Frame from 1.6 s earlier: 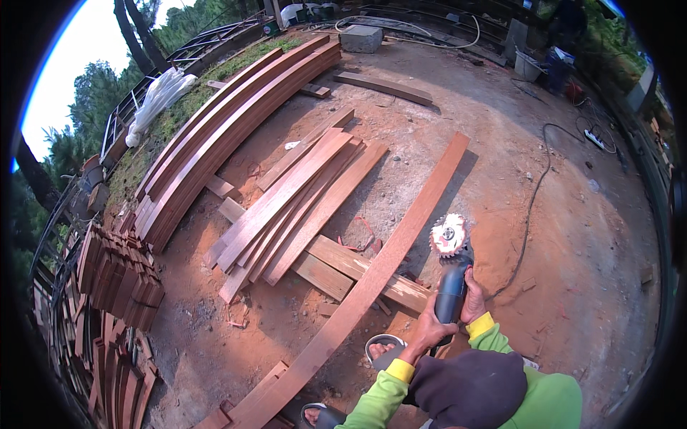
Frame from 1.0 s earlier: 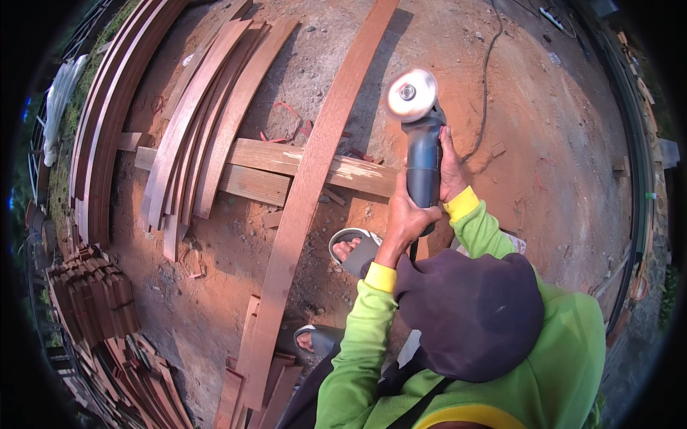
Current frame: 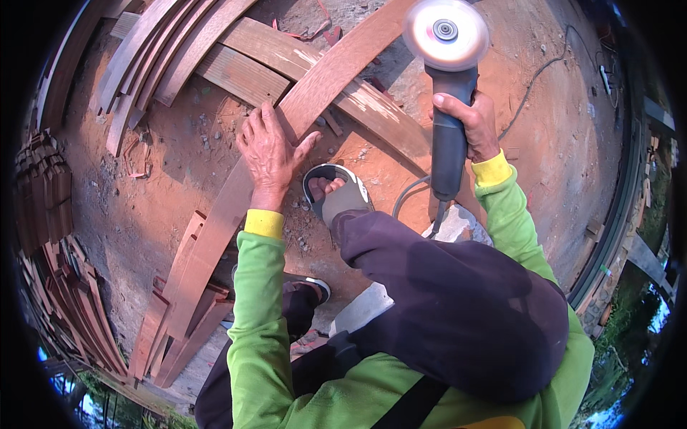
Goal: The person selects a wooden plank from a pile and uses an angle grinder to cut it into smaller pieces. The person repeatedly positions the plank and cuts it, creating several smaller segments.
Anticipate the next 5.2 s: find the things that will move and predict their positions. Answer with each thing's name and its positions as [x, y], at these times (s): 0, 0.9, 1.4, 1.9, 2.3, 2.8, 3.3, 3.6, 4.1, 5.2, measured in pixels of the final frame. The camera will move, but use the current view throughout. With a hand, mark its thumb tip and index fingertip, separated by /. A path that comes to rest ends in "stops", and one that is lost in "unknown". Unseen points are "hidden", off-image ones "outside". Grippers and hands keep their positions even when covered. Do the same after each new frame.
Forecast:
angle grinder: [451, 102] [433, 94] [432, 96] [431, 97] [428, 97] stops
left hand: [311, 134]/[269, 102] [305, 145]/[278, 116] stops
right hand: [437, 97]/[437, 95] [428, 116]/[441, 85] stops

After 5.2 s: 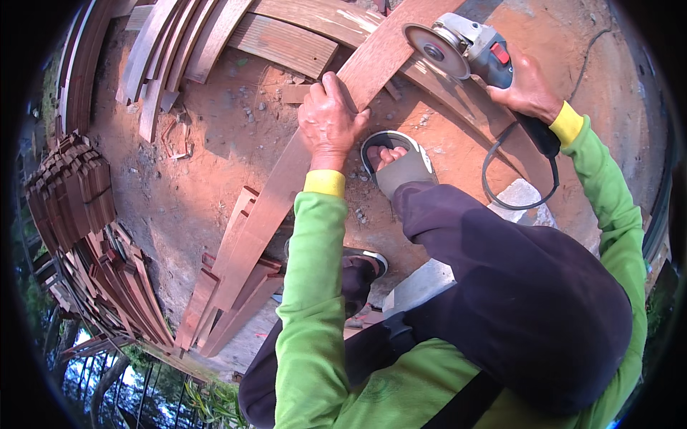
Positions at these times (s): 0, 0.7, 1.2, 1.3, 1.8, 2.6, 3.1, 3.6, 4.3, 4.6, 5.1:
angle grinder: [486, 61] [485, 61] [484, 59] [484, 59] [486, 58] [482, 56] [481, 55] [479, 53] [476, 51] stops
right hand: [492, 82]/[498, 49] [492, 83]/[497, 47] [491, 83]/[496, 47] [491, 82]/[496, 47] [489, 80]/[496, 50] [486, 79]/[494, 50] [485, 78]/[493, 47] [483, 76]/[490, 45] [481, 73]/[488, 44] stops

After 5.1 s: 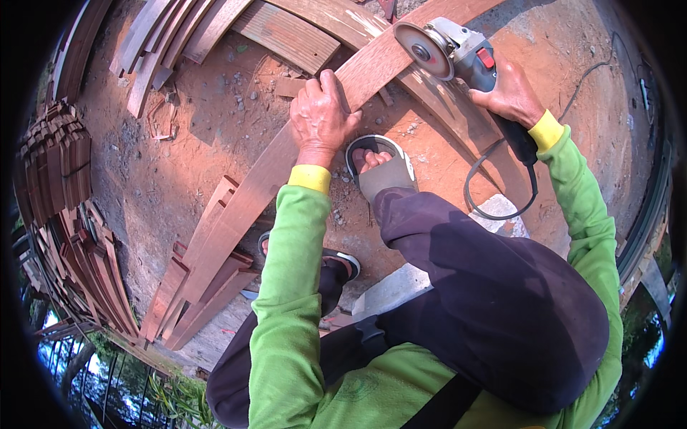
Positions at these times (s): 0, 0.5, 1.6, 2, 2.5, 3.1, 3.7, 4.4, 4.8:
angle grinder: [471, 65] [471, 65] [469, 64] [469, 60] [468, 58] [467, 55] [466, 54] stops
right hand: [474, 88]/[487, 63] [473, 86]/[487, 62] [470, 86]/[489, 62] [469, 84]/[486, 59] [470, 81]/[487, 59] [468, 80]/[481, 57] [468, 79]/[484, 56] stops

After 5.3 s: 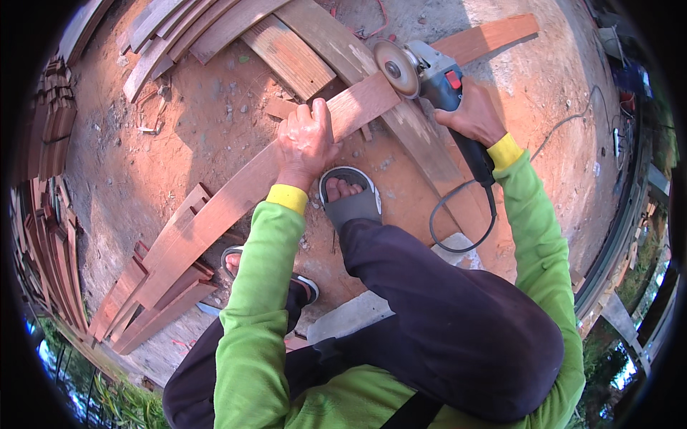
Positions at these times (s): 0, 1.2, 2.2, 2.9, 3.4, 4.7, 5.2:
angle grinder: [441, 88] [515, 147] [497, 142] [503, 137] [510, 142] [493, 132] [478, 119]
long reddish wooden plank: [292, 149] [249, 187] [249, 187] [243, 188] [306, 123] [327, 121] [323, 130]
shorter reddish plank segment: [472, 45] [485, 37] outside outside stops
left hand: [334, 143]/[318, 106] [395, 82]/[394, 47] [222, 61]/[187, 46] [250, 213]/[225, 177] [283, 164]/[260, 120] [324, 149]/[304, 107] [329, 151]/[308, 110]
right hand: [438, 111]/[453, 88] [509, 141]/[511, 138] [490, 138]/[489, 136] [496, 130]/[496, 131] [503, 135]/[506, 131] [483, 134]/[487, 128] [467, 135]/[483, 116]

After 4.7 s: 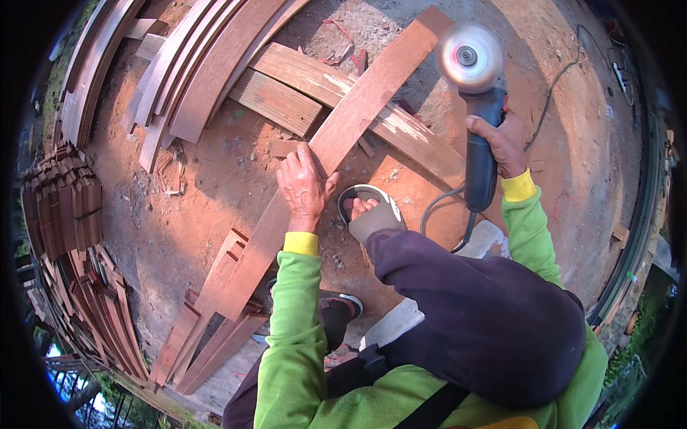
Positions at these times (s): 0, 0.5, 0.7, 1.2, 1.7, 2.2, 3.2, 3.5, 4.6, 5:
angle grinder: [481, 113] [464, 105] [461, 104] [452, 111] stops
left hand: [334, 174]/[303, 142] [338, 175]/[307, 143] [347, 165]/[311, 137] stops
right hand: [471, 118]/[476, 110] [457, 125]/[468, 99] [458, 128]/[465, 97] [455, 135]/[465, 102] [456, 137]/[462, 94] [455, 138]/[467, 106] [455, 137]/[465, 105] stops

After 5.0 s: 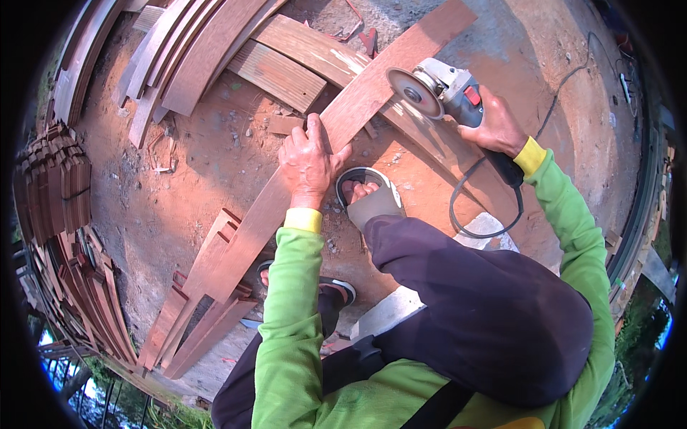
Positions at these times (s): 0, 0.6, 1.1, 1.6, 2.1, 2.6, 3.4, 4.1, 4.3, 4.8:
angle grinder: [459, 103] [456, 101] [455, 100] [454, 101] [454, 99] [451, 97] [452, 96] [450, 93] stops
right hand: [462, 125]/[470, 94] [462, 124]/[471, 93] [462, 124]/[472, 97] [461, 124]/[472, 96] [460, 123]/[470, 94] [456, 120]/[465, 88] [457, 120]/[469, 90] [457, 117]/[467, 78] stops

